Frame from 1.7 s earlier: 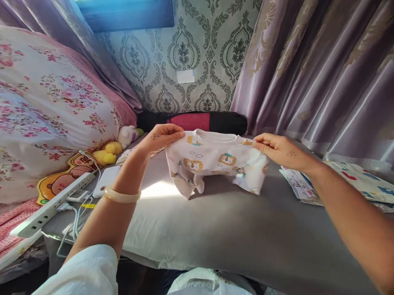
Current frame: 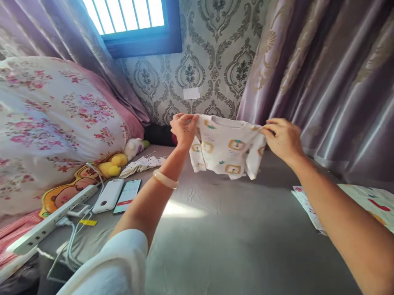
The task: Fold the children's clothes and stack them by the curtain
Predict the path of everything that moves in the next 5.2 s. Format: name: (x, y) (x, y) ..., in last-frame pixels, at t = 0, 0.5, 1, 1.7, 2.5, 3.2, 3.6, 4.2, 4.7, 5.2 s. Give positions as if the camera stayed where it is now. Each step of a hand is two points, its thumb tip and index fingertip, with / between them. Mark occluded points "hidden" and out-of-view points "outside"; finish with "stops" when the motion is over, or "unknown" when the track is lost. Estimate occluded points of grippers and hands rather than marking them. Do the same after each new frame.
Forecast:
white lion-print child's shirt: (225, 147) (230, 159) (226, 148) (228, 158) (225, 189) (219, 196) stops
right hand: (263, 129)/(257, 131) (259, 134)/(256, 136) (263, 130)/(260, 133) (267, 135)/(262, 133) (285, 147)/(276, 145) (244, 168)/(243, 169) (242, 169)/(241, 171) (238, 169)/(237, 172) (228, 167)/(228, 168) (229, 167)/(229, 167)

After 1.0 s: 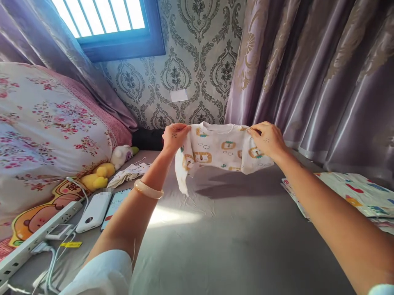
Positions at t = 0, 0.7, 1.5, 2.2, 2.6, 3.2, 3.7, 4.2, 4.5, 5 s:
white lion-print child's shirt: (217, 148) (220, 158) (217, 190) (214, 197) (214, 195) (215, 194) (215, 195) (214, 193) stops
right hand: (251, 128)/(248, 130) (255, 133)/(250, 131) (271, 143)/(264, 142) (236, 166)/(235, 167) (235, 167)/(234, 169) (231, 168)/(230, 170) (222, 166)/(221, 167) (222, 166)/(222, 166) (241, 168)/(240, 170) (256, 200)/(259, 200)

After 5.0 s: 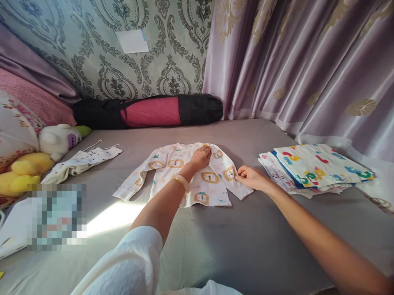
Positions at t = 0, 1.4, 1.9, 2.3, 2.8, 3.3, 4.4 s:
right hand: (235, 177)/(238, 176) (251, 145)/(249, 145) (225, 160)/(218, 158) (225, 158)/(219, 159) (223, 157)/(218, 158) (200, 170)/(202, 160) (179, 156)/(181, 148)

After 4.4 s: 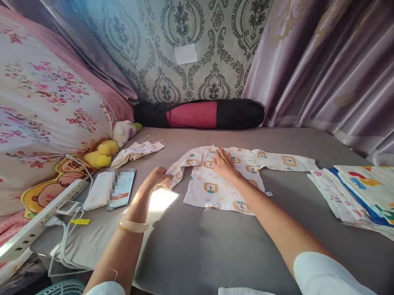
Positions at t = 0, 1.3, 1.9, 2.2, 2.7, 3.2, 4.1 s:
left hand: (172, 176)/(166, 177) (175, 151)/(171, 147) (195, 187)/(190, 178) (191, 187)/(191, 183) (215, 179)/(214, 173) (222, 156)/(216, 150) (220, 157)/(216, 151)
right hand: (214, 158)/(216, 151) (195, 155)/(199, 149) (236, 193)/(234, 180) (246, 199)/(243, 183) (237, 185)/(235, 177) (231, 159)/(233, 152) (287, 162)/(289, 158)

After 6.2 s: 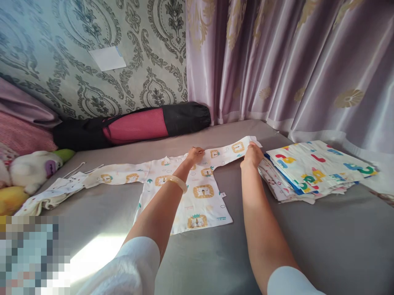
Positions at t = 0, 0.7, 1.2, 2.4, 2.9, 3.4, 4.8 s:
left hand: (202, 153)/(204, 153) (203, 154)/(205, 154) (213, 165)/(207, 155) (176, 161)/(176, 160) (161, 164)/(165, 164) (171, 169)/(170, 164) (158, 172)/(160, 162)
right hand: (249, 146)/(249, 141) (249, 146)/(250, 138) (245, 139)/(246, 130) (203, 143)/(202, 129) (183, 167)/(174, 156) (185, 170)/(175, 167) (194, 167)/(199, 158)

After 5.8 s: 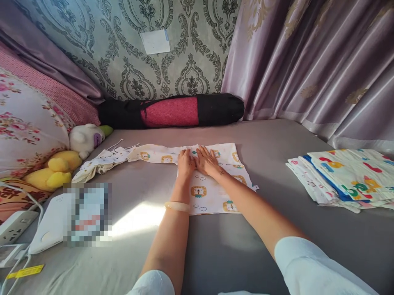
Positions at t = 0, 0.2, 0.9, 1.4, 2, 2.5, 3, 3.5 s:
left hand: (189, 158)/(191, 149) (188, 160)/(190, 150) (189, 159)/(191, 151) (199, 157)/(198, 150) (200, 157)/(198, 152) (202, 159)/(199, 153) (200, 158)/(195, 151) (199, 158)/(196, 153)
right hand: (196, 157)/(198, 149) (202, 155)/(207, 147) (227, 152)/(234, 146) (203, 156)/(202, 148) (207, 154)/(207, 146) (214, 153)/(218, 145) (224, 151)/(229, 145) unknown

